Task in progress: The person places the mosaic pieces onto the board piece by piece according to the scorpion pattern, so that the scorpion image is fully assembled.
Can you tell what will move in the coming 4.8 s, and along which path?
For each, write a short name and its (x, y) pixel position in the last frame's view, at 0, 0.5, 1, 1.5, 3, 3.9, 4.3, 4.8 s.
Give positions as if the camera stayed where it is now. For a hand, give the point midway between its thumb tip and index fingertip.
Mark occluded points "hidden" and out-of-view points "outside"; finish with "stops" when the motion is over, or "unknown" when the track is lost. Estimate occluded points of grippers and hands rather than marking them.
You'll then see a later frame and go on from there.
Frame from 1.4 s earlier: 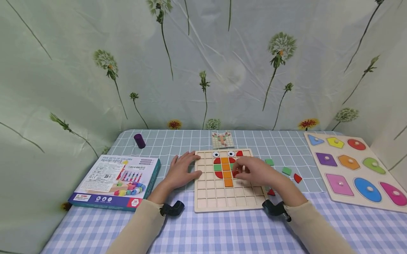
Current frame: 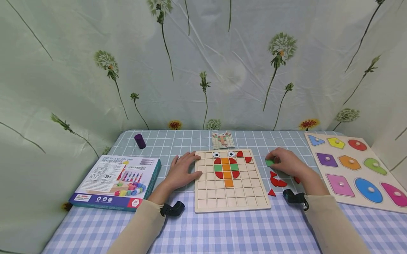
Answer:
green square tile: (270, 162) (266, 161) (254, 157) (248, 161) (240, 160) stops
right hand: (267, 165) (263, 162) (252, 159) (246, 163) (243, 165) (262, 159) (271, 164) (283, 173)

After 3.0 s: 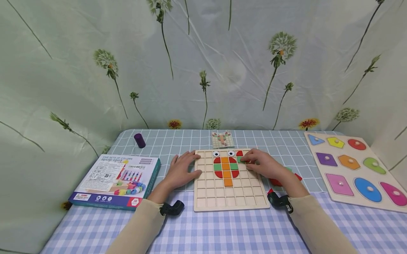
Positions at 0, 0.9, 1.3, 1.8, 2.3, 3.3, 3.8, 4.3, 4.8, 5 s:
green square tile: hidden (287, 172) (287, 172) (287, 170) (285, 167) (261, 155) (245, 155) (231, 154) (216, 158) (214, 159)
right hand: (243, 165) (262, 158) (270, 163) (282, 172) (282, 170) (258, 157) (243, 157) (228, 156) (213, 160) (210, 161)

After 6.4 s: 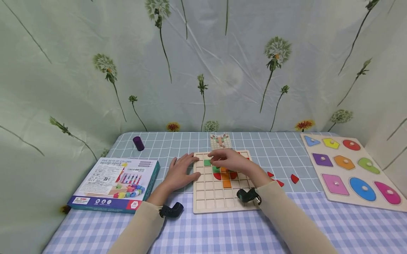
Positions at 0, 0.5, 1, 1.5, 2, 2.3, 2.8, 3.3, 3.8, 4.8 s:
red quarter-circle tile: (271, 182) (271, 182) (271, 182) (271, 182) (271, 182) (271, 182) (271, 182) (268, 178) (267, 175) (264, 164)
right hand: (208, 160) (229, 162) (249, 166) (258, 173) (265, 180) (266, 183) (267, 183) (265, 181) (264, 178) (261, 166)

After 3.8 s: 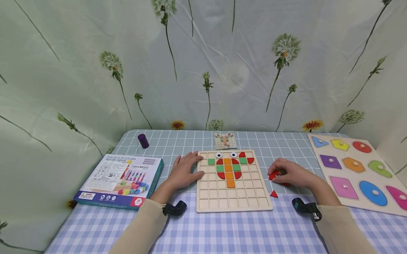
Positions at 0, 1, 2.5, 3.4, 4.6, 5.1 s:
red quarter-circle tile: (272, 176) (270, 165) (233, 154) (215, 153) (210, 155) (210, 156)
right hand: (269, 179) (266, 166) (231, 154) (212, 151) (207, 154) (207, 154)

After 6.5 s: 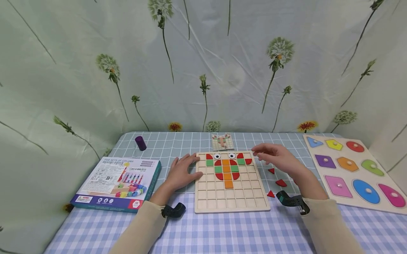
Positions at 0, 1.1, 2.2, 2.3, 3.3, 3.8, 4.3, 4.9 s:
red quarter-circle tile: (281, 183) (281, 183) (277, 178) (277, 178) (271, 168) (263, 164) (251, 162) (237, 160)
right hand: (253, 154) (278, 183) (277, 182) (277, 181) (267, 171) (259, 166) (249, 163) (234, 160)

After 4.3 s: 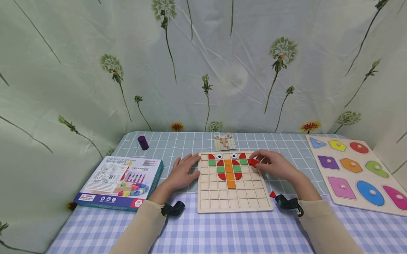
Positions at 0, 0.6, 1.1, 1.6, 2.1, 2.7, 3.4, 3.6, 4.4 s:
red quarter-circle tile: (254, 162) (239, 160) (226, 157) (217, 154) (209, 157) (207, 160) (205, 163) stops
right hand: (252, 164) (236, 161) (223, 157) (213, 155) (206, 158) (203, 159) (203, 162) stops

